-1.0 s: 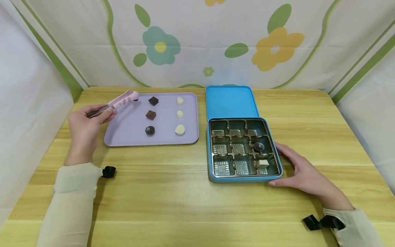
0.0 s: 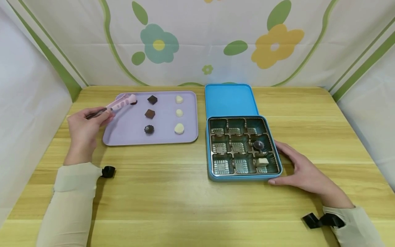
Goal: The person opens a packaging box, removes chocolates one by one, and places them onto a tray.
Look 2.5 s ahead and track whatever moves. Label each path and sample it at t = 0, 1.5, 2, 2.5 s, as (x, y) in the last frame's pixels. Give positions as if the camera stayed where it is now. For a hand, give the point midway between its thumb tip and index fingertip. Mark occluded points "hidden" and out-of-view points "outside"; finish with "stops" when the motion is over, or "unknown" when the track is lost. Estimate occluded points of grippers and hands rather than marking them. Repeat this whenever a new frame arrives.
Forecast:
pink-tipped metal tongs: (112, 107) (106, 107) (131, 96) (208, 111)
left hand: (107, 108) (101, 108) (128, 99) (203, 115)

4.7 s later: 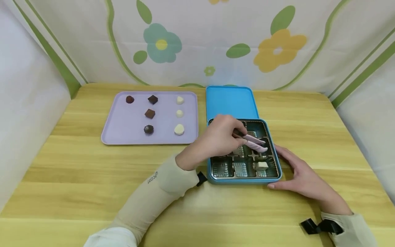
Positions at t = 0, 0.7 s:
pink-tipped metal tongs: (249, 141) (255, 135)
smooth round dark chocolate: (262, 146) (279, 140)

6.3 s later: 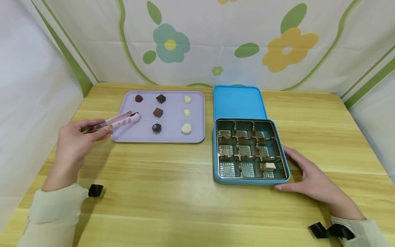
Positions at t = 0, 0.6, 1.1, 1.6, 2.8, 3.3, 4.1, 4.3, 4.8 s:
pink-tipped metal tongs: (111, 123) (116, 120) (108, 119) (117, 116) (124, 120) (126, 120) (117, 116) (120, 117) (116, 116)
smooth round dark chocolate: (135, 115) (137, 109) (137, 108) (137, 106) (152, 113) (147, 111) (143, 109) (142, 110) (139, 111)
left hand: (105, 126) (109, 122) (102, 121) (111, 117) (117, 121) (122, 122) (110, 118) (114, 119) (109, 117)

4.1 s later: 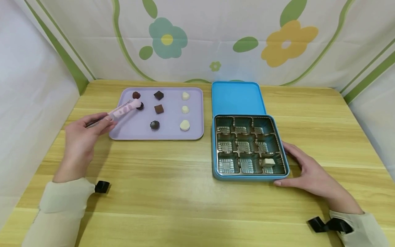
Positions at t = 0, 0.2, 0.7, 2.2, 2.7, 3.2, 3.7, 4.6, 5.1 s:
pink-tipped metal tongs: (114, 114) (117, 115) (112, 114) (177, 123) (236, 150) (254, 160) (262, 162) (248, 158) (232, 150)
smooth round dark chocolate: (140, 106) (139, 107) (136, 108) (130, 106) stops
square white chocolate: (269, 162) (269, 162) (269, 162) (269, 162) (269, 162) (269, 162) (269, 164) (274, 164) (260, 154)
left hand: (107, 116) (111, 117) (105, 115) (173, 127) (232, 153) (254, 163) (263, 164) (245, 159) (227, 152)

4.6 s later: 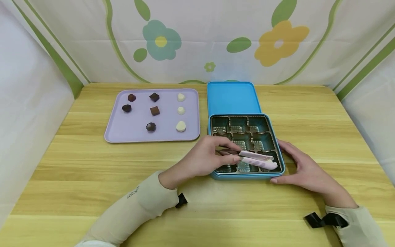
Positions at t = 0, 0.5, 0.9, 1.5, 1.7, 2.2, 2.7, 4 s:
pink-tipped metal tongs: (245, 156) (229, 149) (186, 138) (113, 129) (105, 130) (95, 134) (95, 134) (89, 133)
square white chocolate: (270, 162) (256, 152) (217, 133) (145, 116) (136, 120) (126, 126) (125, 125) (123, 126)
left hand: (242, 158) (224, 151) (178, 141) (104, 133) (94, 133) (85, 137) (86, 136) (79, 136)

